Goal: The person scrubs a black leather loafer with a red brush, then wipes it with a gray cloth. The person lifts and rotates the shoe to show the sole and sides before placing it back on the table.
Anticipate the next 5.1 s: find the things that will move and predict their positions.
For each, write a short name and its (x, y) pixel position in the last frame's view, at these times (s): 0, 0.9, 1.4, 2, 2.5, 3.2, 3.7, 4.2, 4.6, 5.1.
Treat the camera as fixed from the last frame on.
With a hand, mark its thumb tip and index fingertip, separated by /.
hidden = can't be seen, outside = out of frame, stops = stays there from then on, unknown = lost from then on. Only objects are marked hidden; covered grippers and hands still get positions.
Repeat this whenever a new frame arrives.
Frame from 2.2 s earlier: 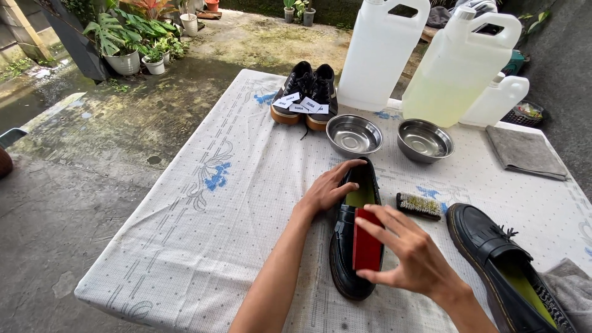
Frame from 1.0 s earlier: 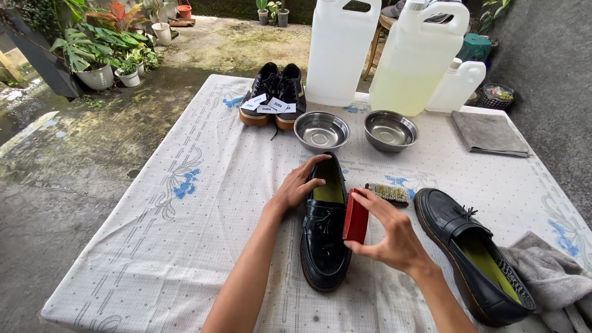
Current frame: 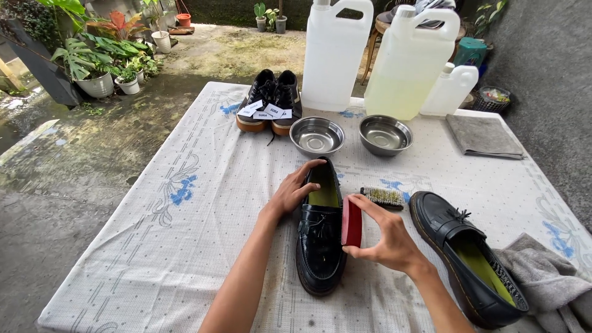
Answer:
red brush with black bristles: (351, 223) (354, 245) (373, 233) (383, 253) (342, 264) stops
crumpled gray cloth: (546, 279) (546, 279) (546, 279) (546, 279) (549, 287) (391, 256) (327, 246) (339, 273) (309, 233) (316, 246)
left hand: (318, 185)/(325, 162) (319, 185)/(326, 162) (320, 187)/(326, 162) (325, 199)/(327, 165) stops
right hand: (344, 253)/(349, 195) (363, 273)/(366, 215) (375, 246)/(379, 216) (370, 275)/(389, 237) (533, 287)/(546, 259) (419, 240)/(431, 232) (320, 242)/(320, 208) (347, 271)/(330, 243) (305, 222)/(311, 199) (317, 260)/(316, 229)

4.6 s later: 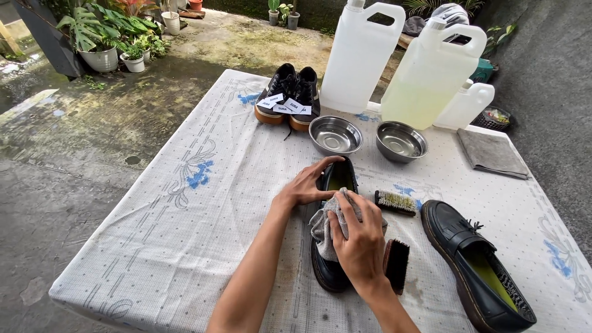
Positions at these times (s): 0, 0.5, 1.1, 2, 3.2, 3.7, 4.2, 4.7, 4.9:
crumpled gray cloth: (339, 227) (340, 241) (328, 219) (320, 215) (357, 239) (382, 242) (353, 267) (340, 276) (350, 273)
right hand: (329, 215)/(336, 194) (334, 254)/(336, 224) (323, 226)/(329, 198) (307, 232)/(308, 207) (339, 249)/(356, 213) (390, 230)/(386, 206) (342, 267)/(356, 234) (335, 273)/(355, 243) (355, 260)/(366, 237)

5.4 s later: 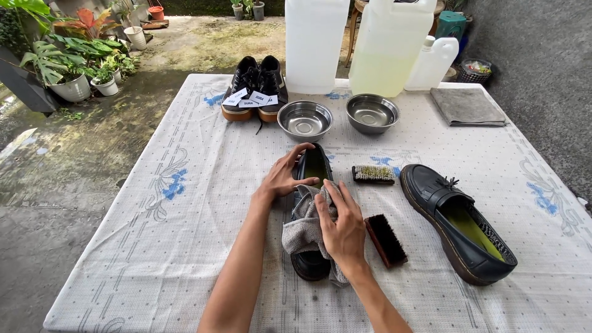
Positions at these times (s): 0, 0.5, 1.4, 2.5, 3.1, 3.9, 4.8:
crumpled gray cloth: (310, 227) (319, 262) (333, 254) (337, 242) (311, 226) (299, 210) (310, 207)
right hand: (319, 194)/(327, 179) (316, 262)/(330, 224) (333, 246)/(333, 215) (338, 232)/(348, 204) (299, 245)/(308, 204) (285, 234)/(290, 197) (298, 219)/(329, 178)

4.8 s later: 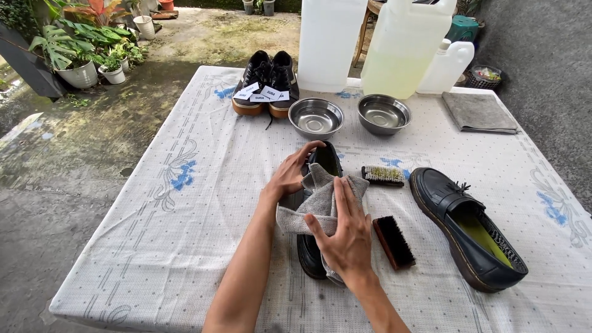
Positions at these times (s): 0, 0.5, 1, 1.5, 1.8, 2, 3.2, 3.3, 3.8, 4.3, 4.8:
crumpled gray cloth: (322, 205) (338, 253) (328, 206) (333, 257) (339, 224) (315, 215) (334, 220) (338, 208) (329, 248) (326, 208) (386, 255)
right hand: (310, 217)/(342, 177) (320, 265)/(353, 223) (309, 205)/(348, 183) (325, 263)/(356, 229) (336, 229)/(350, 199) (301, 227)/(309, 197) (334, 217)/(345, 190) (333, 210)/(344, 180) (325, 257)/(327, 226) (318, 220)/(320, 193) (406, 256)/(395, 232)

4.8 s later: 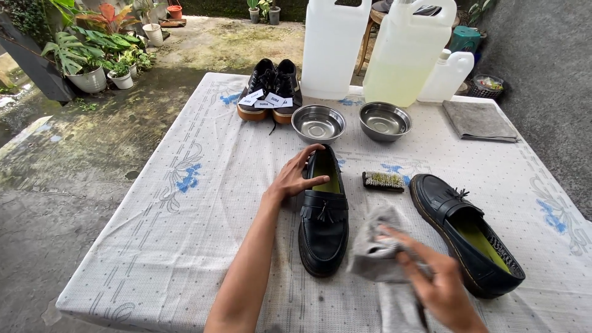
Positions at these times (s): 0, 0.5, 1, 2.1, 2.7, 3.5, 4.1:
black leather tassel loafer: (324, 212) (327, 217) (325, 217) (325, 217) (325, 215) (341, 213) (353, 188)
red brush with black bristles: (404, 261) (404, 261) (404, 261) (404, 261) (394, 243) (375, 245) (405, 241)
crumpled gray cloth: (384, 259) (582, 269) (535, 263) (523, 229) stops
left hand: (327, 180)/(323, 148) (323, 165)/(324, 150) (320, 165)/(321, 153) (320, 165)/(322, 153) (314, 165)/(320, 154) (299, 159)/(315, 156) (314, 160)/(312, 128)
right hand: (403, 260)/(393, 236) outside/(591, 247) (536, 253)/(542, 235) (528, 216)/(533, 198) (390, 252)/(393, 220) (350, 272)/(383, 235) (368, 263)/(384, 235)

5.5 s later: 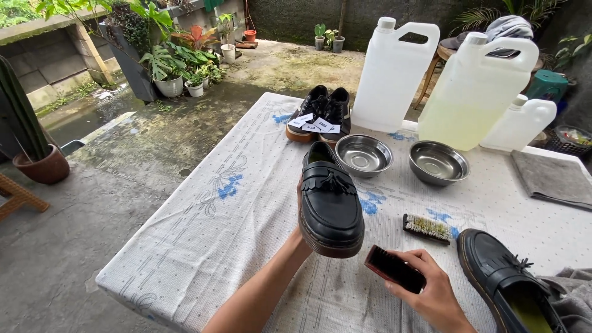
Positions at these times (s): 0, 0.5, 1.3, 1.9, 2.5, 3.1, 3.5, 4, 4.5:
black leather tassel loafer: (330, 197) (350, 197) (385, 224) (410, 213) (407, 207) (404, 205) (403, 204) (390, 200) (407, 228)
red brush with black bristles: (395, 269) (388, 273) (393, 288) stops
left hand: (296, 163)/(323, 162) (316, 178)/(343, 175) (344, 193)/(365, 193) (361, 197)/(339, 187) (371, 201)/(336, 183) (369, 202)/(331, 182) (377, 212)/(334, 182) (385, 223)/(345, 187) (417, 265)/(379, 214)
right hand: (387, 285)/(387, 253) (378, 290)/(387, 249) (419, 281)/(439, 264) (462, 270)/(486, 245) (478, 253)/(487, 237) (474, 250)/(482, 231) (476, 248)/(480, 225) (458, 243)/(460, 220) (427, 248)/(440, 217)

